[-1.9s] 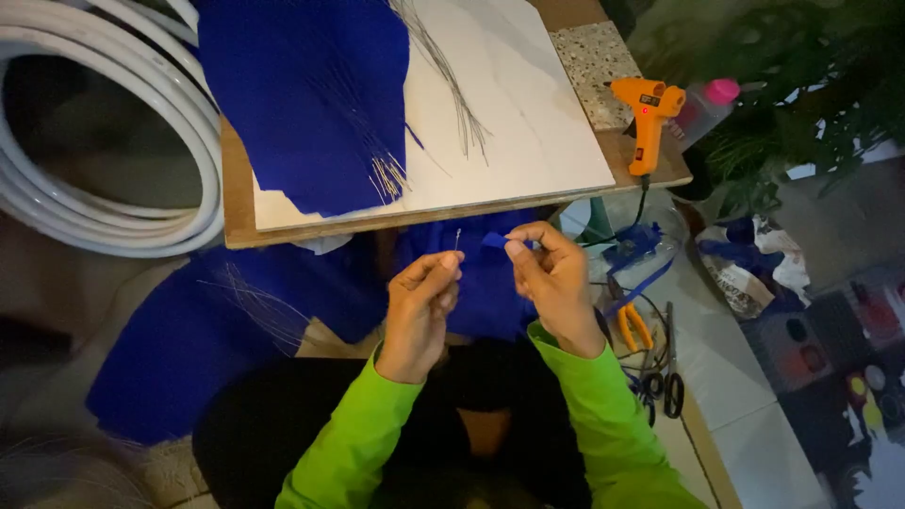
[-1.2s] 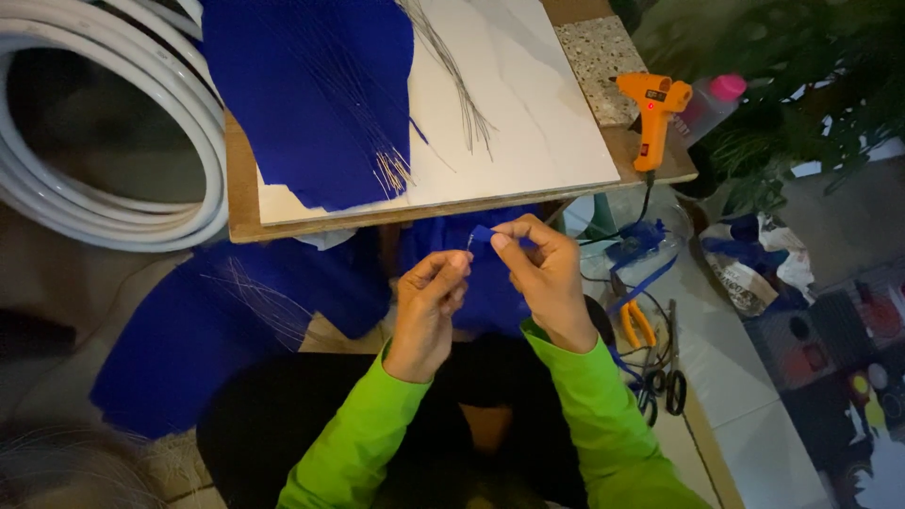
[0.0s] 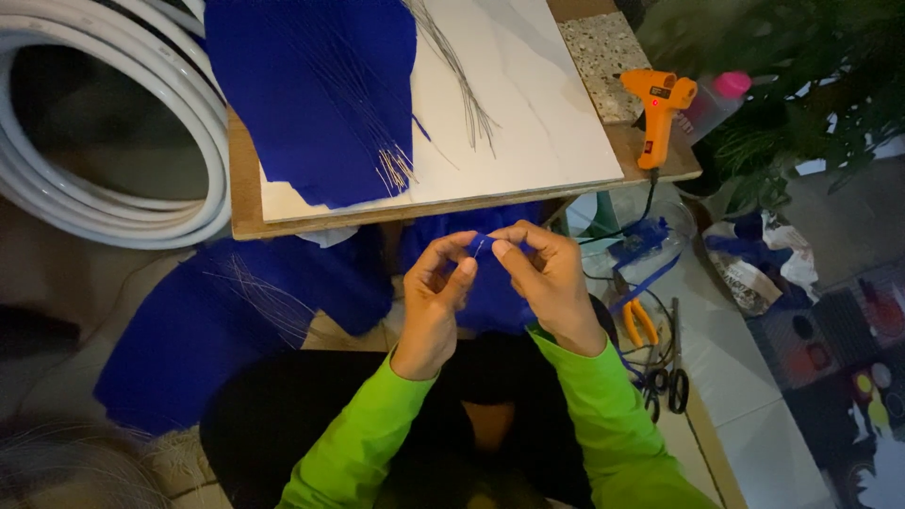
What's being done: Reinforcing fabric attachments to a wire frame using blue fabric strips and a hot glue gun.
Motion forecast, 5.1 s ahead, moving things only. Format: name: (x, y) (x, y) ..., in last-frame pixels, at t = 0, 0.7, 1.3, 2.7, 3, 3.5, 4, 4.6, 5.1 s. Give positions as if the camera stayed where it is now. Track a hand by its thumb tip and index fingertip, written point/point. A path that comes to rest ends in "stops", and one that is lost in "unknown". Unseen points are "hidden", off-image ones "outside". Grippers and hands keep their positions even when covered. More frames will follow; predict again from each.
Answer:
thin metal wire: (478, 250) (475, 250) (471, 253) (483, 264) (487, 268) (483, 269) (479, 268) (452, 261) (461, 262)
long blue fabric strip: (481, 243) (480, 245) (475, 246) (483, 254) (487, 258) (484, 252) (481, 254) (461, 250) (464, 252)
left hand: (475, 257)/(473, 236) (476, 257)/(476, 240) (467, 257)/(473, 242) (483, 273)/(485, 268) (487, 276)/(490, 275) (483, 277)/(484, 276) (476, 281)/(477, 275) (454, 260)/(455, 266) (470, 278)/(466, 269)
right hand: (498, 242)/(489, 238) (497, 246)/(489, 241) (485, 249)/(478, 245) (491, 258)/(493, 254) (493, 258)/(490, 259) (489, 260)/(489, 261) (486, 256)/(483, 251) (459, 253)/(459, 248) (462, 259)/(464, 262)

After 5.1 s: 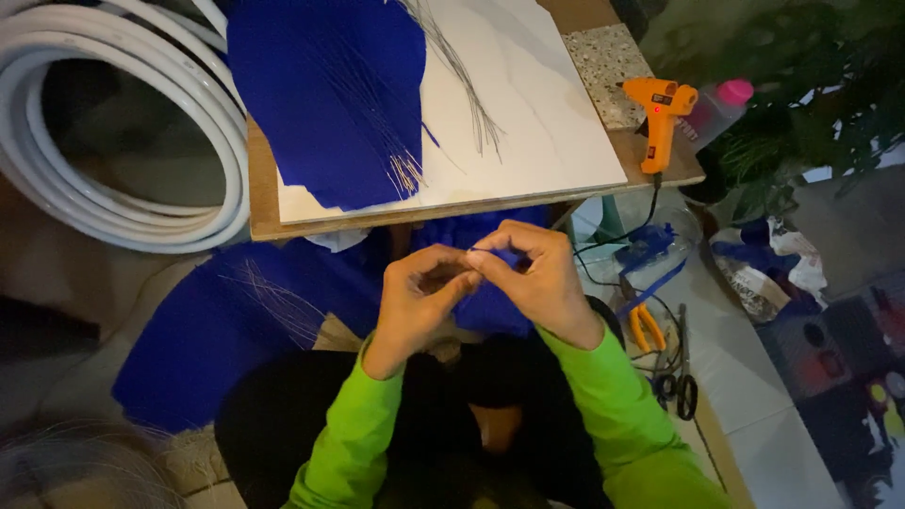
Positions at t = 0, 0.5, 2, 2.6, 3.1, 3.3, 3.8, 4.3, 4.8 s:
thin metal wire: (471, 262) (464, 266) (466, 267) (475, 308) (487, 338) (491, 345) (485, 340) (461, 273) (461, 263)
long blue fabric strip: (474, 252) (480, 254) (478, 255) (470, 273) (477, 273) (481, 284) (477, 282) (465, 252) (464, 248)
left hand: (480, 278)/(476, 269) (472, 272)/(467, 271) (471, 268)/(470, 261) (461, 269)/(469, 261) (478, 299)/(479, 296) (482, 311)/(482, 306) (485, 313)/(482, 305) (462, 269)/(461, 272) (465, 271)/(462, 269)
right hand: (472, 258)/(474, 261) (467, 259)/(471, 256) (465, 254)/(467, 254) (470, 285)/(479, 284) (483, 276)/(487, 279) (483, 290)/(489, 289) (480, 289)/(492, 289) (461, 258)/(467, 250) (463, 255)/(465, 261)

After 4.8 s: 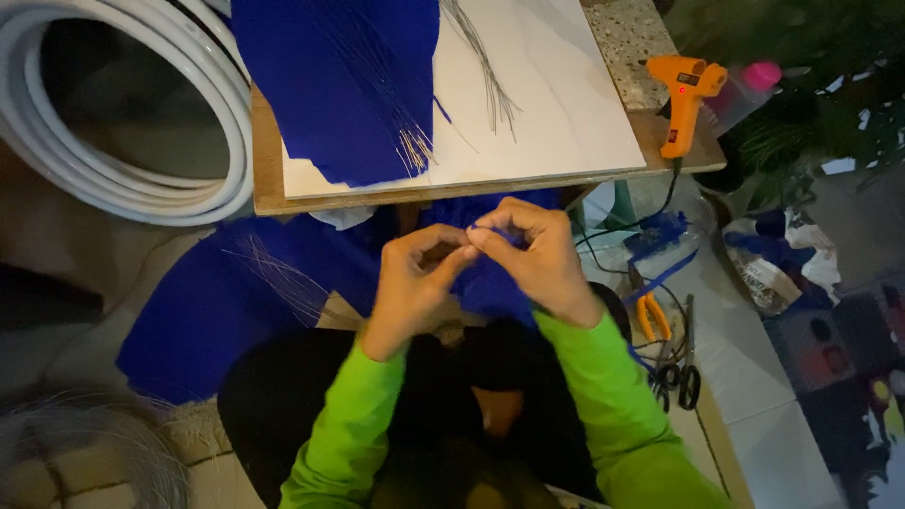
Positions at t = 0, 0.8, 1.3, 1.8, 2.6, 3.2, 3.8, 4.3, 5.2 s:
thin metal wire: (471, 243) (470, 239) (473, 234) (489, 324) (502, 321) (489, 334) (483, 337) (484, 323) (463, 320)
long blue fabric strip: (474, 228) (475, 225) (474, 218) (480, 266) (492, 266) (489, 289) (488, 295) (478, 258) (465, 271)
left hand: (474, 252)/(472, 250) (474, 247)/(480, 245) (472, 241)/(472, 229) (480, 262)/(486, 259) (483, 254)/(489, 256) (489, 280)/(492, 283) (483, 281)/(485, 282) (470, 251)/(476, 246) (461, 255)/(464, 260)
right hand: (473, 235)/(475, 241) (468, 234)/(475, 224) (472, 224)/(475, 220) (482, 274)/(495, 285) (491, 277)/(495, 271) (485, 295)/(498, 301) (487, 294)/(490, 294) (475, 268)/(475, 273) (470, 271)/(472, 281)

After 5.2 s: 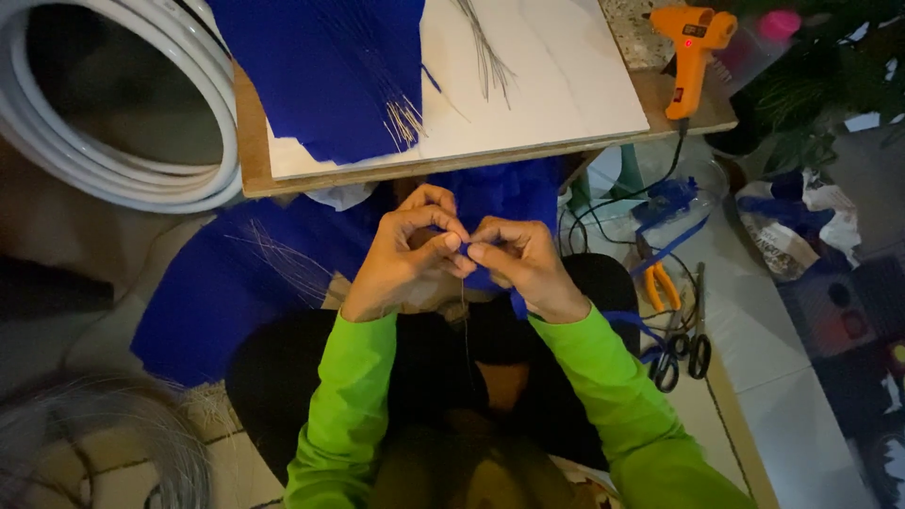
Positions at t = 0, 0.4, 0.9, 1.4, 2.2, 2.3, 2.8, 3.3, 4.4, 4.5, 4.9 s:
thin metal wire: (464, 297) (464, 282) (469, 296) (468, 292) (464, 295) (465, 292) (478, 289) stops
long blue fabric strip: (465, 247) (463, 223) (461, 245) (468, 239) (459, 240) (457, 237) (463, 236) (457, 225) (455, 233) stops
orange hot glue gun: (693, 47) (693, 47) (693, 47) (693, 47) (693, 47) (693, 47) (693, 47) (726, 63) (533, 261) stops
left hand: (459, 230)/(463, 236) (450, 211)/(459, 208) (452, 229)/(458, 231) (458, 223)/(465, 226) (453, 228)/(455, 224) (450, 226)/(453, 225) (449, 222)/(455, 223) (446, 217)/(450, 217) stops
right hand: (471, 247)/(473, 257) (465, 227)/(464, 223) (467, 248)/(470, 257) (473, 240)/(470, 243) (463, 243)/(462, 245) (464, 237)/(460, 243) (600, 141)/(606, 157) (687, 73)/(700, 85) (513, 278)/(554, 301) (515, 277)/(559, 302) (517, 280)/(559, 308)

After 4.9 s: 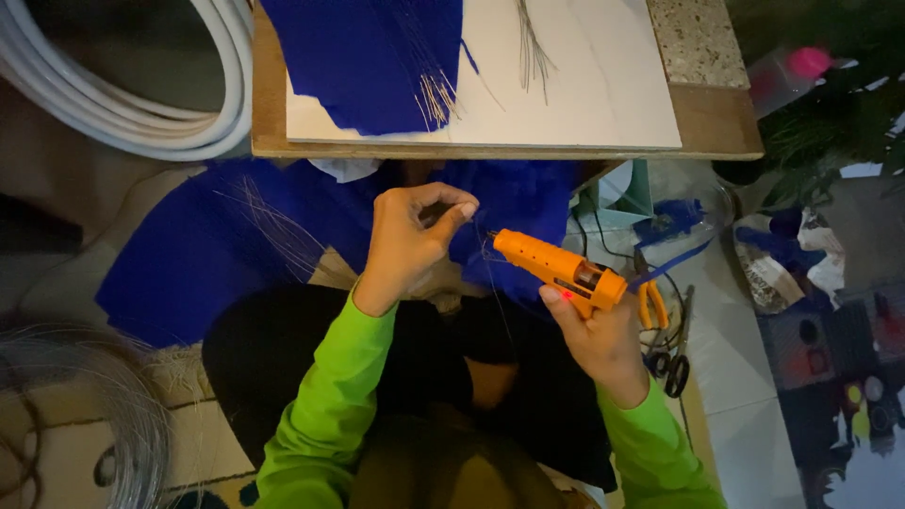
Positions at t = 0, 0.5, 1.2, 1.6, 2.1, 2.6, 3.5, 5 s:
thin metal wire: (493, 286) (495, 287) (492, 286) (496, 291) (496, 283) (498, 282) (495, 235) (512, 234)
long blue fabric strip: (477, 223) (478, 224) (475, 222) (476, 220) (482, 224) (489, 225) (496, 226) (510, 226)
orange hot glue gun: (563, 271) (564, 270) (564, 278) (778, 199) (751, 57) stops
left hand: (470, 205)/(476, 203) (470, 205)/(476, 203) (468, 202)/(474, 200) (465, 208)/(470, 198) (476, 216)/(478, 209) (482, 211)/(488, 212) (484, 214)/(491, 214) (508, 218)/(505, 216)
right hand: (537, 282)/(576, 316) (539, 281)/(578, 312) (541, 290)/(575, 316) (780, 222)/(747, 206) (727, 75)/(729, 73) (604, 194)/(600, 189) (513, 222)/(501, 222) (527, 231)/(511, 229)

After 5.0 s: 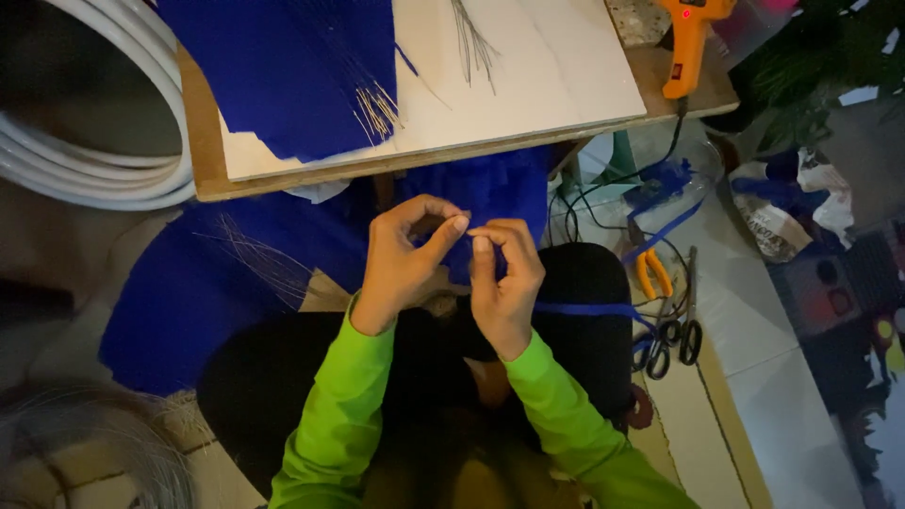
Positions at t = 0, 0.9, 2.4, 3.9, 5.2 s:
thin metal wire: (471, 238) (468, 245) (476, 275) (477, 259) (481, 266)
long blue fabric strip: (468, 230) (465, 238) (477, 268) (474, 246) (482, 262)
left hand: (466, 222)/(464, 220) (459, 219)/(461, 227) (464, 263)/(478, 265) (478, 248)/(477, 236) (479, 252)/(480, 255)
right hand: (484, 233)/(469, 233) (482, 238)/(466, 239) (490, 256)/(483, 265) (496, 249)/(484, 252) (497, 252)/(490, 265)

